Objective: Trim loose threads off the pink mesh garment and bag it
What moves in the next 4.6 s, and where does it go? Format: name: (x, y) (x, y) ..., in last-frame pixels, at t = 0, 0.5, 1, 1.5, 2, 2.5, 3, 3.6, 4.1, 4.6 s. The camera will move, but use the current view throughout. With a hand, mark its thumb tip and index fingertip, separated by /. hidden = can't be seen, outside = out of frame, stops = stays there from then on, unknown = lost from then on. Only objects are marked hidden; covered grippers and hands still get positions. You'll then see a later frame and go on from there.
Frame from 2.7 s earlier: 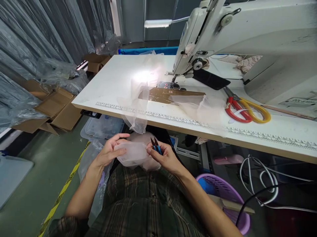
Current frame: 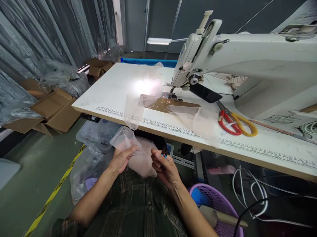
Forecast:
pink mesh garment: (138, 153) (136, 151) (135, 153) (138, 153) (139, 155) (143, 153) (144, 160) (149, 154) (149, 158) (147, 159)
blue thread snips: (165, 153) (185, 163) (147, 158) (169, 151) (156, 145) (167, 156) (175, 160) (176, 152) (177, 153) (174, 155)
left hand: (137, 146)/(135, 143) (130, 140)/(127, 136) (140, 146)/(137, 144) (138, 146)/(135, 142) (138, 146)/(138, 146) (146, 172)/(139, 172) (158, 156)/(162, 159) (163, 139)/(156, 137) (159, 147)/(163, 145) (160, 144)/(160, 148)
right hand: (156, 153)/(153, 154) (171, 158)/(171, 162) (141, 156)/(137, 150) (161, 146)/(160, 142) (148, 146)/(144, 146) (155, 151)/(153, 156) (161, 155)/(159, 156) (166, 146)/(161, 151) (166, 147)/(160, 150) (164, 149)/(161, 158)

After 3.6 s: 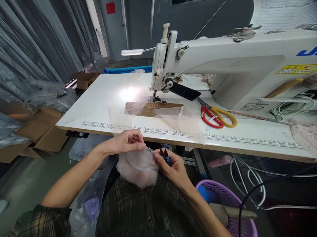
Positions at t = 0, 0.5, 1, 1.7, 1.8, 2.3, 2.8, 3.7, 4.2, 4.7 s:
pink mesh garment: (138, 165) (139, 168) (138, 170) (137, 171) (137, 171) (134, 164) (134, 164) (124, 173) (122, 173) (130, 189)
blue thread snips: (165, 157) (166, 158) (163, 160) (149, 154) (149, 154) (157, 163) (156, 162) (127, 162) (126, 161) (148, 186)
left hand: (148, 147)/(143, 145) (147, 155)/(152, 152) (148, 152)/(149, 155) (145, 153)/(144, 156) (145, 154)/(144, 157) (119, 148)/(122, 153) (127, 153)/(127, 153) (123, 164)/(127, 165) (123, 162)/(126, 164) (135, 179)/(137, 178)
right hand: (154, 153)/(151, 158) (155, 153)/(150, 157) (152, 156)/(152, 166) (150, 153)/(147, 160) (150, 152)/(152, 163) (146, 164)/(149, 173) (147, 163)/(149, 169) (126, 158)/(130, 170) (126, 158)/(130, 169) (136, 188)/(142, 192)

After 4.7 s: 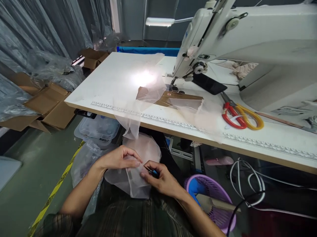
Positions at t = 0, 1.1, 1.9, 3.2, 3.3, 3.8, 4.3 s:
pink mesh garment: (135, 171) (134, 138) (145, 164) (148, 158) (147, 160) (146, 160) (149, 154)
blue thread snips: (153, 172) (147, 135) (166, 155) (174, 156) (164, 147) (156, 149) (169, 165)
left hand: (141, 164)/(142, 163) (149, 165)/(152, 149) (151, 167)/(160, 162) (157, 151)/(153, 154) (156, 152)/(152, 155) (153, 150)/(150, 153) (144, 155)/(147, 154)
right hand: (141, 172)/(146, 176) (135, 134)/(136, 136) (154, 163)/(156, 163) (163, 150)/(159, 156) (167, 146)/(157, 152) (158, 148)/(161, 160) (156, 163)/(159, 168)

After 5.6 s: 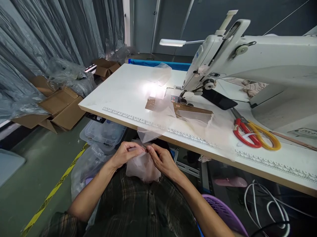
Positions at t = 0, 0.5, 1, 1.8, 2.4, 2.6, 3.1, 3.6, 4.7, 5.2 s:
pink mesh garment: (143, 165) (140, 165) (146, 161) (148, 160) (145, 162) (146, 162) (144, 165) hidden (134, 174) (132, 175)
blue thread snips: (147, 149) (155, 169) (167, 164) (190, 170) (153, 179) (153, 179) (162, 152) (136, 157) stops
left hand: (143, 150)/(144, 153) (146, 167)/(146, 171) (143, 148)/(143, 142) (122, 162)/(127, 164) (137, 161)/(142, 157) (143, 164)/(139, 169) (139, 166)/(140, 166) unknown
right hand: (148, 146)/(151, 157) (148, 172)/(147, 167) (161, 160)/(161, 160) (180, 161)/(175, 162) (141, 176)/(142, 185) (142, 177)/(141, 184) (153, 148)/(153, 150) (131, 151)/(125, 139) (139, 155)/(136, 164) (138, 156)/(136, 165)

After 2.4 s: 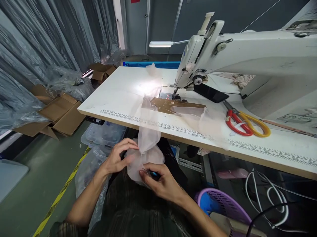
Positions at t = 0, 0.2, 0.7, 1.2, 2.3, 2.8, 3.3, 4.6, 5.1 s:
pink mesh garment: (144, 158) (145, 158) (144, 162) hidden (135, 171) (133, 172) (132, 172) (144, 157) (138, 153)
blue thread snips: (153, 174) (153, 174) (160, 148) (134, 153) (138, 156) (136, 156) (136, 157) (158, 147) (155, 166)
left hand: (136, 157)/(141, 153) (142, 160)/(139, 165) (139, 163)/(140, 163) unknown
right hand: (141, 171)/(143, 180) (142, 172)/(141, 180) (151, 145)/(152, 147) (129, 148)/(123, 137) (139, 152)/(137, 162) (137, 153)/(137, 162) (138, 155)/(138, 165) (151, 144)/(151, 138) (144, 166)/(147, 169)

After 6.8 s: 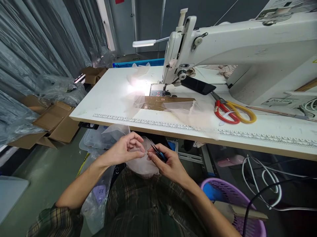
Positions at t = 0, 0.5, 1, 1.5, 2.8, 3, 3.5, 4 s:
pink mesh garment: (141, 161) (141, 161) (142, 162) (142, 163) (128, 161) (127, 163) stops
blue thread snips: (159, 153) (158, 154) (149, 154) (153, 153) (133, 152) (127, 156) (126, 156) (125, 156)
left hand: (147, 155)/(142, 143) (146, 151)/(144, 142) (147, 153)/(144, 142) (148, 154)/(144, 143) (124, 158)/(126, 157) (122, 158)/(125, 159) (122, 158)/(125, 160) (124, 157)/(124, 162)
right hand: (149, 153)/(149, 156) (148, 151)/(149, 158) (152, 152)/(152, 163) (156, 150)/(152, 159) (135, 147)/(135, 160) (128, 152)/(130, 163) (126, 153)/(130, 163) (126, 155)/(132, 164)

